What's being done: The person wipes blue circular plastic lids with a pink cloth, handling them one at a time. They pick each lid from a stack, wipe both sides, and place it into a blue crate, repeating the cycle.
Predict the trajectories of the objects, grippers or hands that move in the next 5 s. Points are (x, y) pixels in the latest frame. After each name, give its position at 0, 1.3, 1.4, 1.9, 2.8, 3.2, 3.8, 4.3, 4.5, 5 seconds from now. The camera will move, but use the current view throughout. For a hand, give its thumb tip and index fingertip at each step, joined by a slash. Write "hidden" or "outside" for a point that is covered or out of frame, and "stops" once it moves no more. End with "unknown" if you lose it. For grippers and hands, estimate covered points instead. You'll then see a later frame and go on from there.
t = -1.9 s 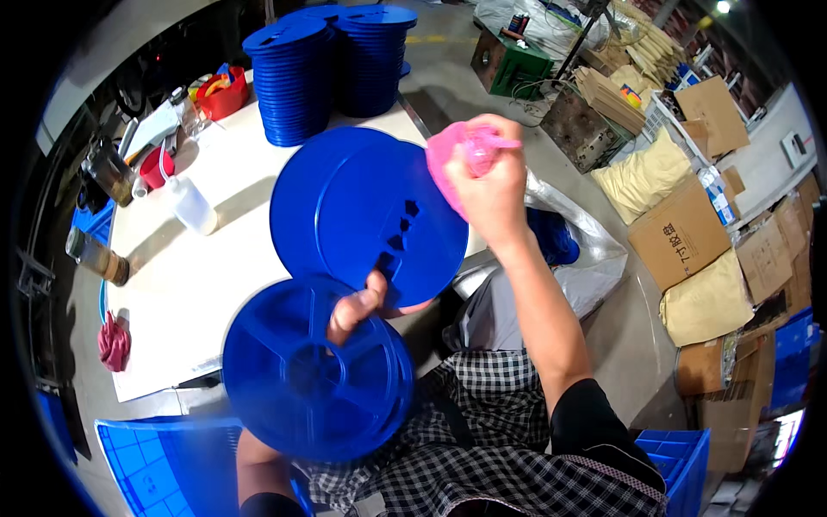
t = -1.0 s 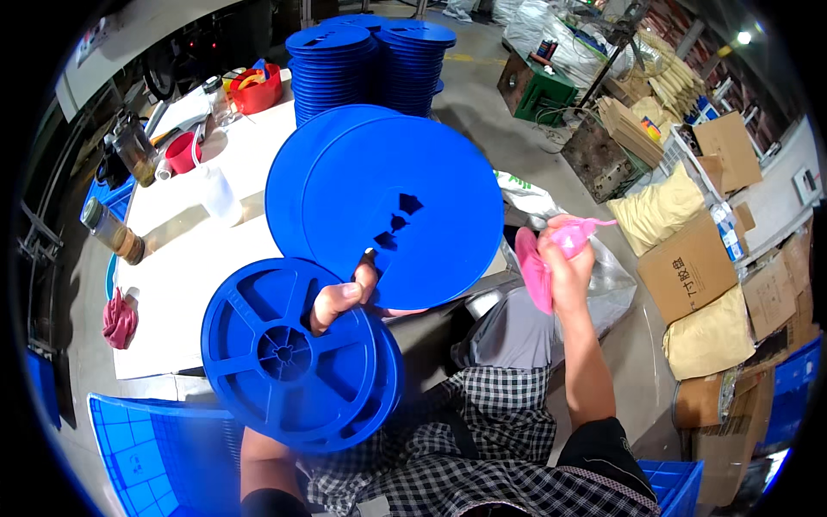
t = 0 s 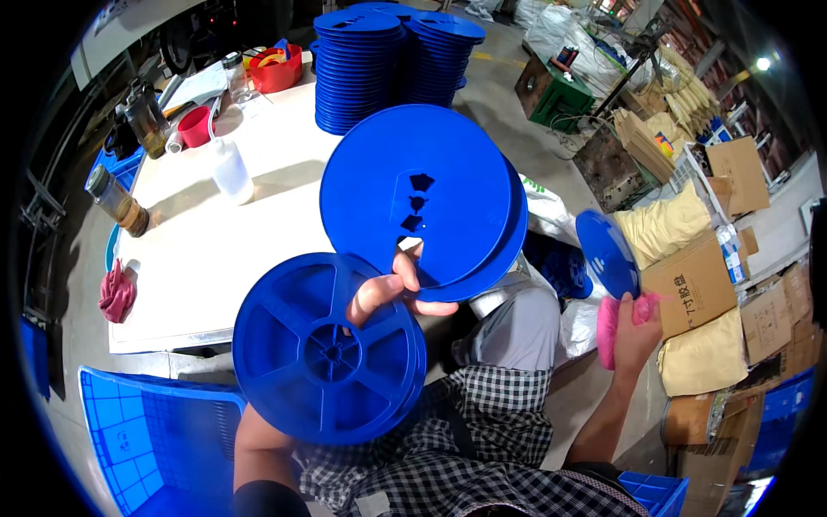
pink cloth pad: (618, 326) (510, 219) (478, 213) (455, 295) (576, 291) (586, 305) (589, 258) (491, 124) (385, 257) (533, 213)
bunch of blue plastic lids: (359, 304) (396, 324) (404, 328) (398, 326) (388, 321) (394, 312) (399, 291) (399, 309) (397, 314) (402, 298)
blue plastic lid: (416, 198) (430, 215) (438, 230) (447, 221) (458, 225) (508, 232) hidden hidden hidden hidden
left hand: (406, 275)/(420, 273) (426, 301)/(434, 265) (433, 308)/(438, 277) (426, 295)/(432, 286) (430, 301)/(440, 281) (423, 280)/(431, 262) (423, 267)/(422, 217) (430, 276)/(427, 225) (428, 273)/(421, 224) (425, 266)/(416, 216)
right hand: (631, 294)/(642, 288) (507, 196)/(521, 180) (485, 197)/(491, 181) (441, 322)/(442, 308) (564, 266)/(552, 254) (579, 268)/(580, 277) (576, 239)/(624, 210) (478, 114)/(501, 83) (412, 225)/(409, 190) (522, 204)/(547, 180)

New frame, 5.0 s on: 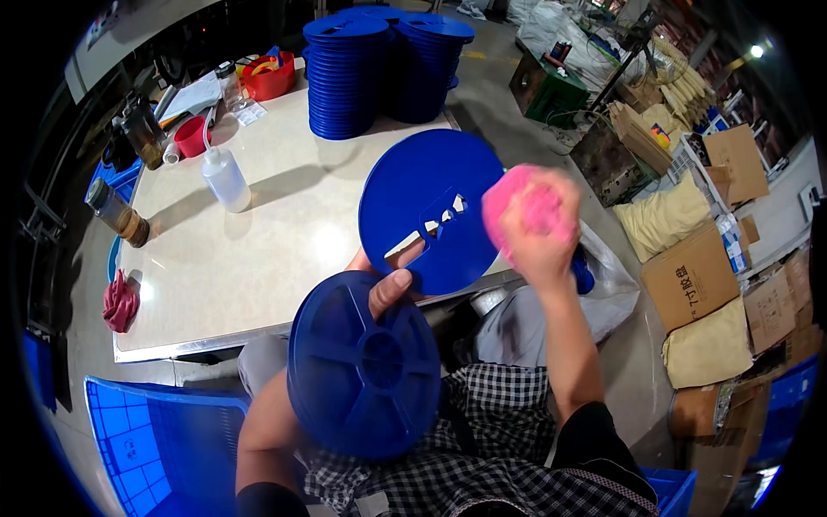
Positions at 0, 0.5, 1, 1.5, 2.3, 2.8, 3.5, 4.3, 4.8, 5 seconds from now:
pink cloth pad: (523, 209) (525, 321) (568, 337) (539, 292) (540, 281) (518, 301) (482, 310) (441, 212) stops
bunch of blue plastic lids: (393, 300) (404, 303) (371, 267) (180, 494) (257, 464) (213, 509) hidden hidden hidden hidden
bunch of blue plastic lids: (346, 31) (346, 31) (346, 31) (346, 31) (346, 31) (346, 31) (346, 31) (346, 31) (350, 26) (327, 33)
left hand: (414, 268)/(407, 218) (421, 271)/(409, 226) (348, 251)/(350, 253) (175, 486)/(178, 483) (258, 473)/(265, 479) (241, 444)/(196, 437) (288, 407)/(284, 384) (296, 40)/(275, 56) (313, 32)/(313, 44) (282, 36)/(281, 47)
right hand: (512, 201)/(536, 175) (512, 290)/(502, 276) (585, 313)/(578, 296) (559, 262)/(542, 254) (557, 251)/(541, 246) (541, 264)/(523, 258) (498, 264)/(487, 267) (449, 193)/(447, 184) stops

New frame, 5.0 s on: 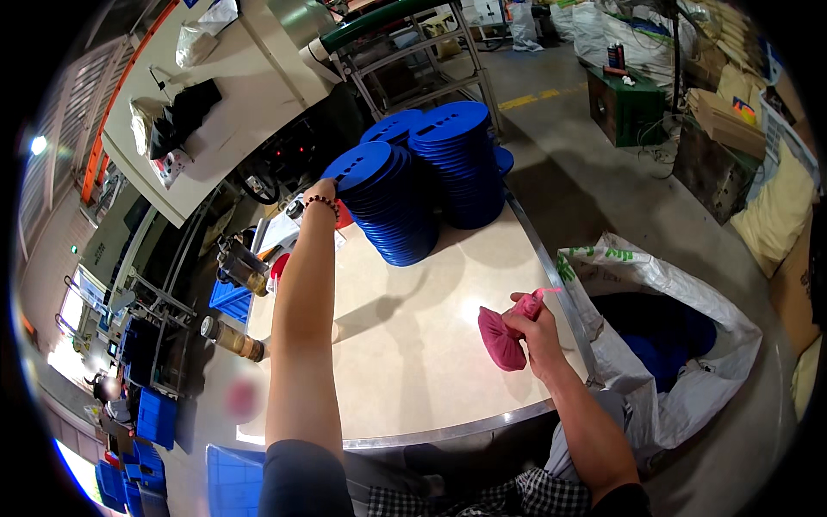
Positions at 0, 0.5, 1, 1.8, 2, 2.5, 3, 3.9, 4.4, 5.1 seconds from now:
bunch of blue plastic lids: (358, 168) (313, 141) (366, 175) (370, 173) (373, 171) (377, 169) (378, 168) (355, 173) (331, 179) (355, 350)
left hand: (327, 175)/(332, 184) (295, 171)/(302, 181) (339, 183)/(333, 199) (346, 180)/(341, 194) (349, 176)/(345, 195) (351, 176)/(349, 191) (347, 174)/(344, 189) (330, 183)/(333, 190) (304, 187)/(301, 200) (321, 326)/(305, 324)

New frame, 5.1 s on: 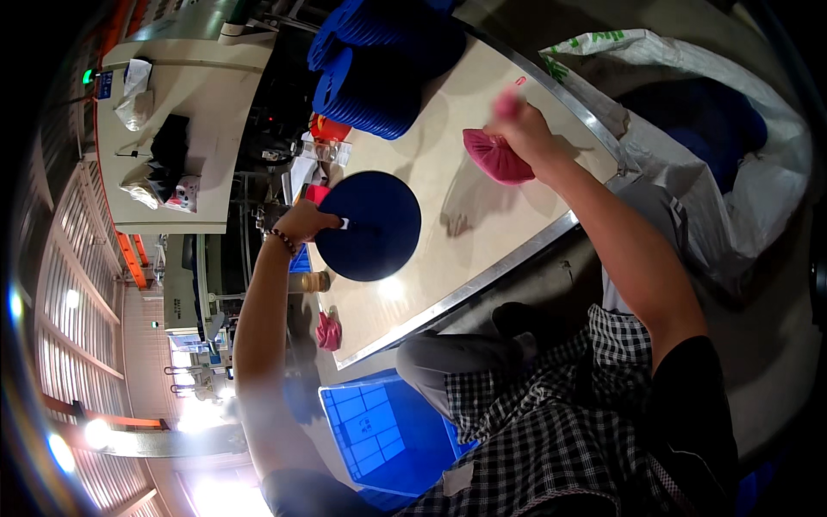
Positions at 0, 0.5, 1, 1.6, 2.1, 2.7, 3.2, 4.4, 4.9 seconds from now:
pink cloth pad: (499, 149) (498, 151) (488, 141) (519, 133) (519, 137) (556, 208) (608, 243) (623, 151) (496, 162)
bunch of blue plastic lids: (368, 226) (411, 248) (414, 244) (440, 211) (449, 216) (452, 217) (458, 204) (434, 202) (437, 206)
left hand: (339, 223)/(328, 229) (387, 249)/(384, 242) (378, 255)/(383, 253) (423, 247)/(442, 221) (427, 260)/(453, 274) (428, 235)/(456, 250) (450, 232)/(469, 226) (406, 247)/(438, 252) (417, 249)/(454, 271)
right hand: (490, 128)/(493, 116) (489, 128)/(492, 117) (502, 109)/(487, 103) (523, 107)/(498, 101) (520, 127)/(500, 102) (539, 211)/(528, 173) (597, 250)/(586, 204) (613, 113)/(601, 92) (482, 156)/(476, 129)

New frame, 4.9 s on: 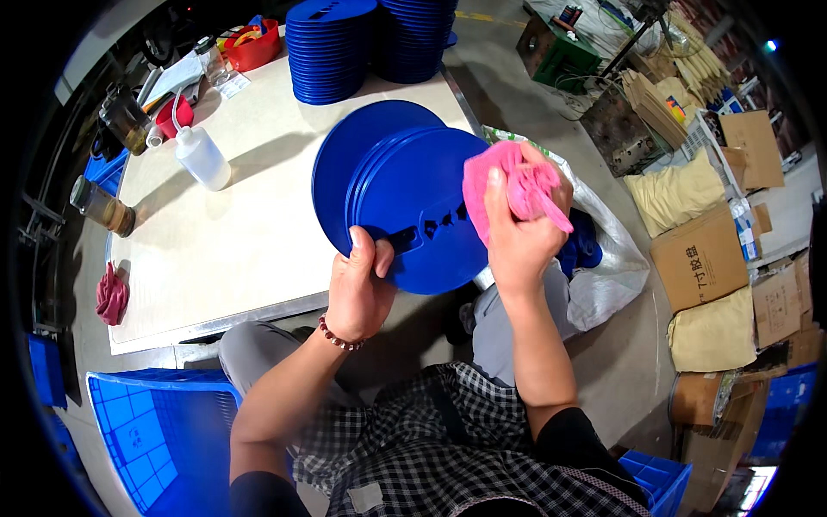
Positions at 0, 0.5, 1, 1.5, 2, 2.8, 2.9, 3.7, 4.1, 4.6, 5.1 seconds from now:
pink cloth pad: (509, 189) (430, 286) (505, 208) (443, 255) (500, 263) (583, 236) (576, 232) (543, 232) (503, 196) (494, 199) (446, 223)
bunch of blue plastic lids: (401, 191) (378, 189) (373, 187) (361, 187) (344, 160) (373, 174) (373, 174) (376, 182) (394, 194) (376, 188) (390, 194)
blue plastic lid: (429, 213) (407, 220) (403, 217) (392, 215) (415, 196) hidden hidden hidden hidden hidden hidden
left hand: (348, 225)/(373, 269) (301, 206)/(332, 256) (305, 204)/(332, 260) (300, 196)/(331, 238) (334, 199)/(347, 195) (278, 203)/(324, 241) (278, 202)/(323, 242) (288, 194)/(328, 234) (329, 207)/(363, 242) (304, 201)/(330, 235) (320, 204)/(346, 245)
right hand: (491, 176)/(522, 157) (426, 297)/(434, 282) (501, 187)/(519, 181) (427, 257)/(436, 233) (482, 261)/(487, 240) (590, 216)/(588, 209) (585, 215)/(584, 206) (554, 214)/(553, 204) (493, 176)/(506, 168) (460, 212)/(473, 201) (448, 207)/(464, 200)

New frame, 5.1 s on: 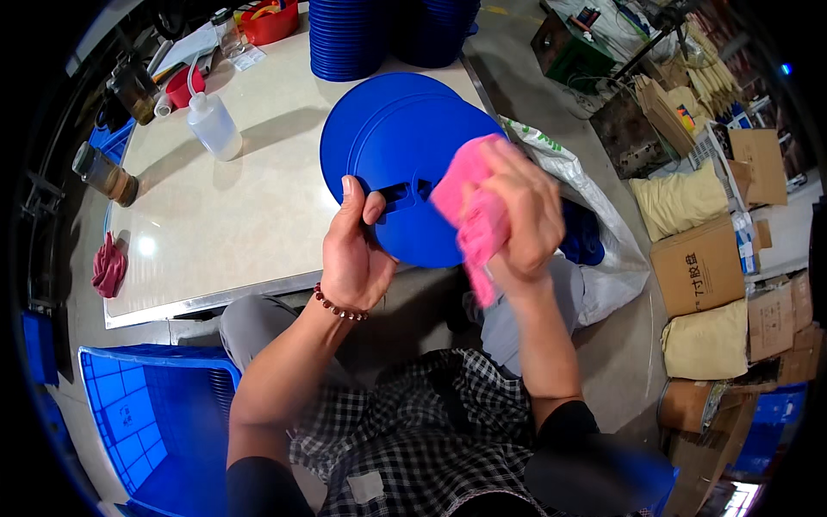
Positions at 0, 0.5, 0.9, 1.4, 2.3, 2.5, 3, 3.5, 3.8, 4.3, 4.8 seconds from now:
pink cloth pad: (473, 202) (494, 203) (506, 208) (558, 197) (595, 211) (595, 210) (594, 211) (612, 240) (556, 235) (608, 240) (604, 232)
bunch of blue plastic lids: (416, 169) (416, 170) (420, 170) (416, 166) (427, 137) (427, 135) (430, 134) (437, 151) (469, 185) (421, 148) (420, 137)
blue plastic lid: hidden hidden hidden hidden (383, 100) (380, 99) (386, 100) (430, 120) (473, 164) (575, 156) hidden
left hand: (342, 175)/(367, 218) (341, 176)/(364, 221) (340, 177)/(361, 226) (331, 176)/(358, 221) (389, 206)/(403, 205) (389, 210)/(401, 206) (390, 212)/(402, 208) (420, 199)/(438, 203) (442, 227)/(447, 229) (381, 179)/(405, 175) (363, 185)/(385, 180)
right hand: (475, 186)/(493, 180) (494, 183)/(513, 178) (494, 186)/(524, 183) (551, 176)/(565, 166) (571, 182)/(568, 173) (566, 184)/(561, 179) (567, 184)/(561, 177) (631, 202)/(593, 154) (566, 219)/(560, 165) (619, 214)/(613, 198) (613, 209)/(610, 206)

